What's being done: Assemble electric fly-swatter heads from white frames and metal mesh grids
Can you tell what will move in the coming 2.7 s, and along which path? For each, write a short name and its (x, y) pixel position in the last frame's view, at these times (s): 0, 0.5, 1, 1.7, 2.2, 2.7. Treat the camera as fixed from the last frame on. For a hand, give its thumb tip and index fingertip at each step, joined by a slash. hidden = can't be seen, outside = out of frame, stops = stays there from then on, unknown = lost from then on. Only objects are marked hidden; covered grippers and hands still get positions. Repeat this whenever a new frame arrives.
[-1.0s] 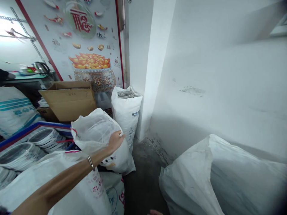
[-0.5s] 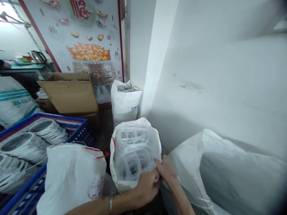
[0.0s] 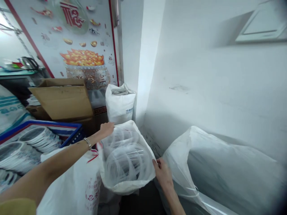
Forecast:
white woven sack of plastic frames with red tie: (126, 158) (134, 145) (153, 134) (156, 131) (158, 133) (158, 133)
left hand: (117, 128)/(114, 125) (121, 114)/(118, 114) (143, 109)/(141, 107) (154, 133)/(152, 134) unknown
right hand: (155, 159)/(154, 163) (163, 136)/(164, 139) (180, 129)/(182, 130) (173, 124)/(174, 121) (160, 129)/(170, 124) (162, 129)/(171, 126)

